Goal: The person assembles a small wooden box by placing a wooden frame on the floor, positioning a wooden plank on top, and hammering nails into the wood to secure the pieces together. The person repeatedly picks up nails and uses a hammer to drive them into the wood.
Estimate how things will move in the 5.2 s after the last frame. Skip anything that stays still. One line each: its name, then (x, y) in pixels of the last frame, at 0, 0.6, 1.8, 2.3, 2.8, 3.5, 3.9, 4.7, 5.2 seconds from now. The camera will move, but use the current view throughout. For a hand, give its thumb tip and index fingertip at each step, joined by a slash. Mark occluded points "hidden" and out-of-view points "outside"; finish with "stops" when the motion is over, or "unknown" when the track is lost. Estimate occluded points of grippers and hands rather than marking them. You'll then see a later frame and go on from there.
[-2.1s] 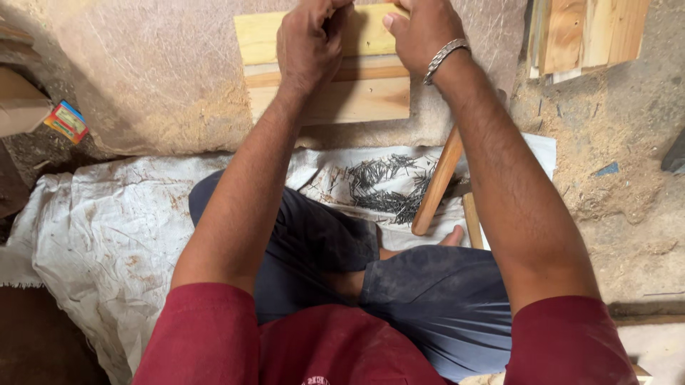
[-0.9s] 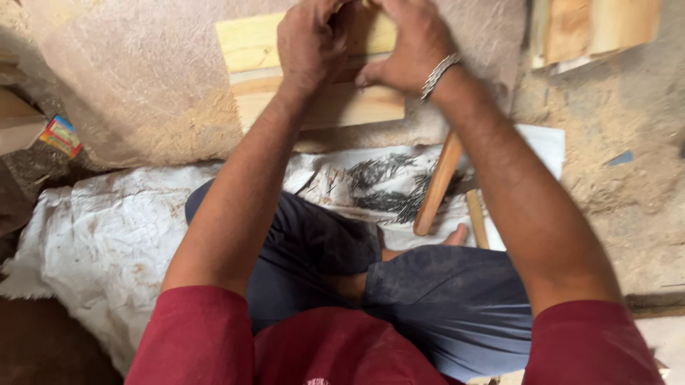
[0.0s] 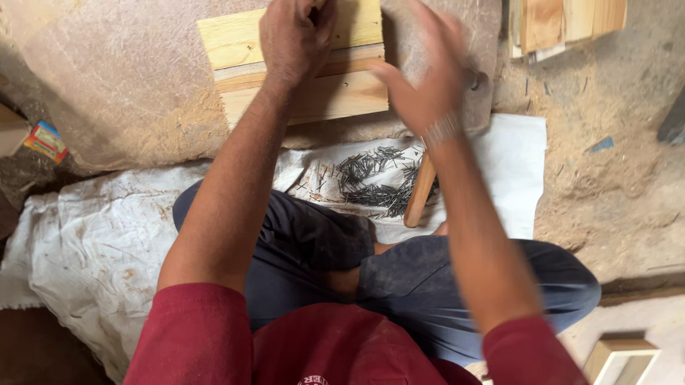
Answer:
small wooden box: (295, 64) (295, 64) (295, 64) (295, 64) (295, 64) (295, 64) (295, 64) (303, 60) (308, 57)
ball-peen hammer with wooden handle: (425, 180) (438, 145) (347, 77) hidden hidden (365, 81) (400, 169) (319, 219) (319, 219)
left hand: outside/(326, 3) (342, 2)/(338, 0) (342, 1)/outside outside outside outside outside unknown
right hand: (379, 76)/(416, 25) (424, 155)/(428, 135) (393, 106)/(420, 56) (432, 99)/(458, 62) (463, 85)/(518, 36) (415, 97)/(452, 45) (450, 126)/(476, 88) (387, 194)/(391, 180) (392, 175)/(394, 170)

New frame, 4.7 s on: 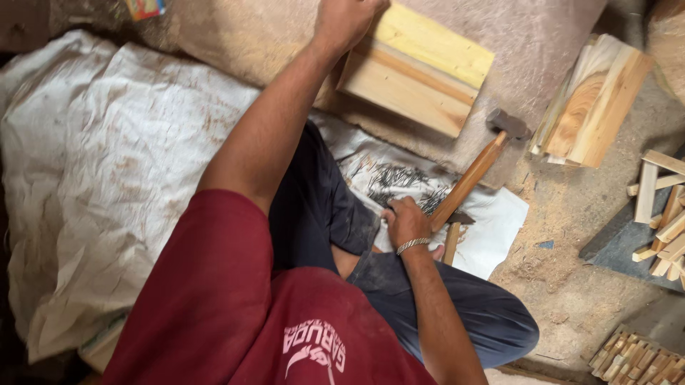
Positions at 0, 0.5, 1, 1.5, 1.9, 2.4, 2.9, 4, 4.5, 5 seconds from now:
ball-peen hammer with wooden handle: (477, 169) (477, 169) (477, 169) (477, 169) (477, 169) (477, 169) (477, 169) (477, 169) (489, 162) (500, 160)
small metal nail: hidden hidden (398, 209) (409, 184) (351, 97) (349, 101) (331, 49) hidden hidden (396, 6)
right hand: (383, 213)/(391, 202) (396, 199)/(398, 195) (402, 204)/(403, 205) (404, 183)/(403, 183) (383, 57)/(403, 15) (369, 65)/(398, 11) (436, 119)/(456, 101) (403, 30)/(411, 23) (452, 176)/(492, 174) (463, 178)/(459, 172)

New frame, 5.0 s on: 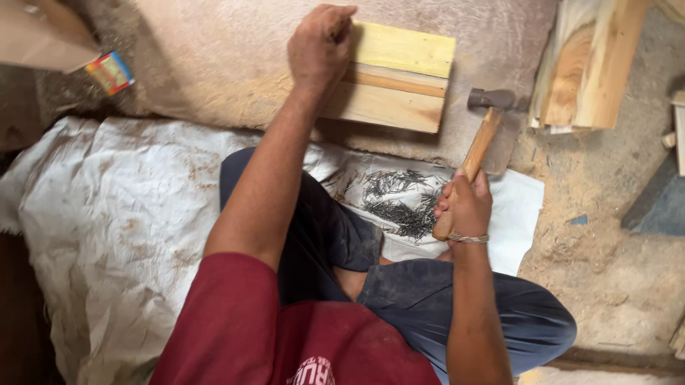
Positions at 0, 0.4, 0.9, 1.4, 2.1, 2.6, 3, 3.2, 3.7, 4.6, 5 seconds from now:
small wooden box: (379, 75) (379, 75) (379, 75) (379, 75) (379, 75) (379, 75) (376, 80) (374, 70) (420, 85) (418, 78) (417, 77)
ball-peen hammer with wooden handle: (477, 150) (390, 66) (376, 49) (391, 23) (345, 75) (414, 181) (411, 205) (443, 188) (409, 212) (434, 232) (519, 222)
left hand: (348, 18)/(350, 12) (353, 21)/outside (353, 20)/outside (330, 24)/outside (335, 19)/outside (345, 17)/outside (334, 34)/(324, 33) (315, 66)/(296, 68) (354, 92)/(353, 62) (371, 87)/(371, 36) (364, 89)/(365, 38)
right hand: (460, 170)/(457, 164) (398, 131)/(422, 88) (394, 112)/(418, 67) (416, 96)/(448, 59) (403, 108)/(423, 70) (397, 192)/(427, 159) (385, 208)/(411, 178) (394, 182)/(423, 151) (368, 206)/(392, 173) (399, 185)/(419, 147) (435, 180)/(467, 145)

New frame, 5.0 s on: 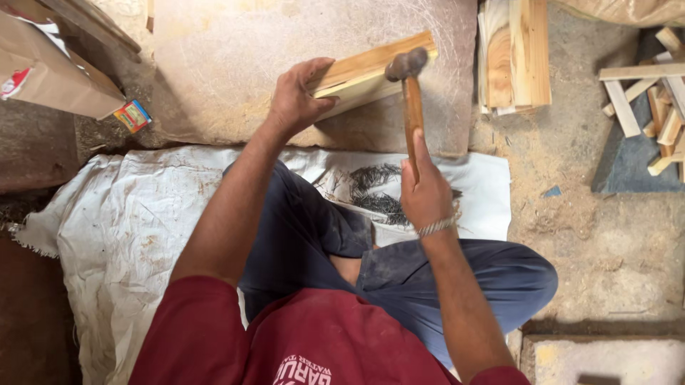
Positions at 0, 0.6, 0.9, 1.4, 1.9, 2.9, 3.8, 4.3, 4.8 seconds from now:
small wooden box: (369, 77) (369, 75) (369, 71) (367, 72) (365, 59) (339, 93) (327, 68) stops
ball-peen hammer with wooden handle: (413, 109) (458, 128) (491, 81) (454, 105) (441, 174) (405, 201) (392, 176) (438, 68) (463, 51)
left hand: (337, 103)/(331, 64) (391, 89)/(380, 59) (381, 88)/(379, 60) (381, 84)/(382, 58) (357, 42)/(346, 37) (362, 114)/(349, 56) (359, 82)/(339, 51) (362, 81)/(343, 53) (365, 76)/(349, 49)
right hand: (404, 161)/(423, 126) (443, 181)/(470, 149) (461, 141)/(492, 108) (447, 144)/(476, 113) (429, 188)/(449, 167) (397, 221)/(411, 196) (383, 198)/(403, 168) (424, 121)/(449, 83) (434, 114)/(460, 70)

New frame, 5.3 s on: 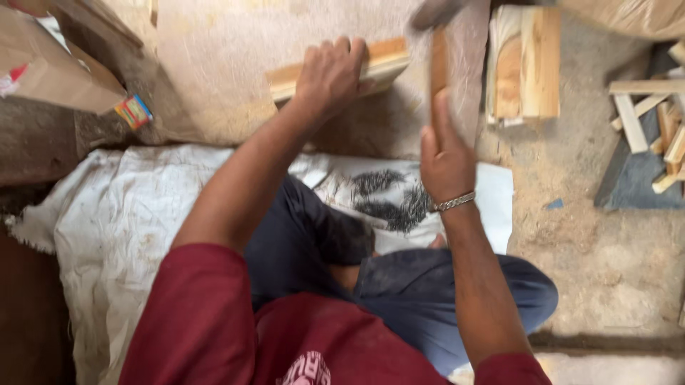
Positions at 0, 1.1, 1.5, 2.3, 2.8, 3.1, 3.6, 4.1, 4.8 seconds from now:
small wooden box: (339, 73) (348, 72) (349, 71) (325, 101) (322, 99) (322, 99) (322, 99) (317, 98) (325, 101)
ball-peen hammer with wooden handle: (439, 71) (323, 102) (302, 99) (435, 168) (427, 163) (426, 161) (430, 163) (430, 163) (419, 168)
small metal nail: hidden hidden hidden hidden hidden hidden (345, 166) (348, 79) (360, 80)
left hand: (376, 80)/(357, 51) (325, 96)/(296, 61) (319, 93)/(303, 57) (296, 81)/(269, 77) (377, 222)/(374, 210) (373, 217)/(370, 212) (343, 169)/(341, 162) (345, 80)/(346, 78) (351, 80)/(360, 78)
right hand: (426, 125)/(447, 85) (354, 157)/(353, 109) (325, 155)/(320, 110) (426, 184)/(443, 162) (413, 184)/(433, 167) (413, 182)/(432, 166) (373, 132)/(379, 123) (354, 99)/(357, 97) (396, 190)/(402, 188)

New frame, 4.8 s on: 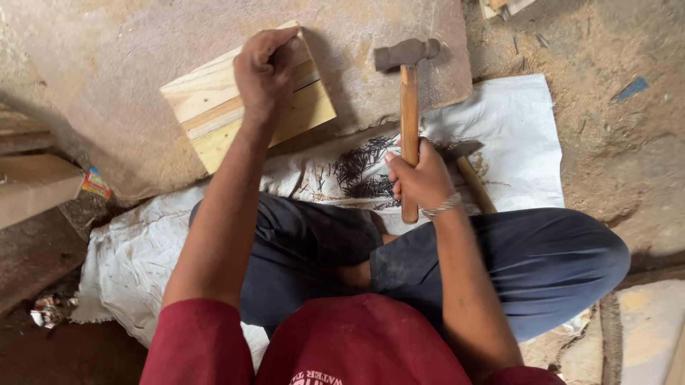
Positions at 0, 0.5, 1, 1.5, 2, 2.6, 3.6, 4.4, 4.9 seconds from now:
ball-peen hammer with wooden handle: (410, 118) (394, 100) (349, 54) (362, 36) (370, 6) (397, 115) (407, 126) stops
small metal nail: (296, 35) (317, 31) (321, 37) (314, 28) hidden hidden hidden hidden hidden
small metal nail: hidden hidden hidden hidden hidden hidden (370, 159) (301, 54) (308, 49)
left hand: (286, 41)/(295, 34) (312, 35)/(312, 34) (324, 37)/outside (314, 37)/outside (302, 26)/outside (298, 20)/outside (369, 164)/(369, 152) (295, 60)/(298, 51) (304, 53)/(306, 49)
right hand: (391, 154)/(403, 142) (390, 153)/(411, 113) (371, 127)/(381, 76) (389, 121)/(402, 71) (388, 107)/(404, 59) (395, 156)/(420, 117) (395, 151)/(416, 114) (392, 158)/(413, 120) (397, 162)/(419, 123)

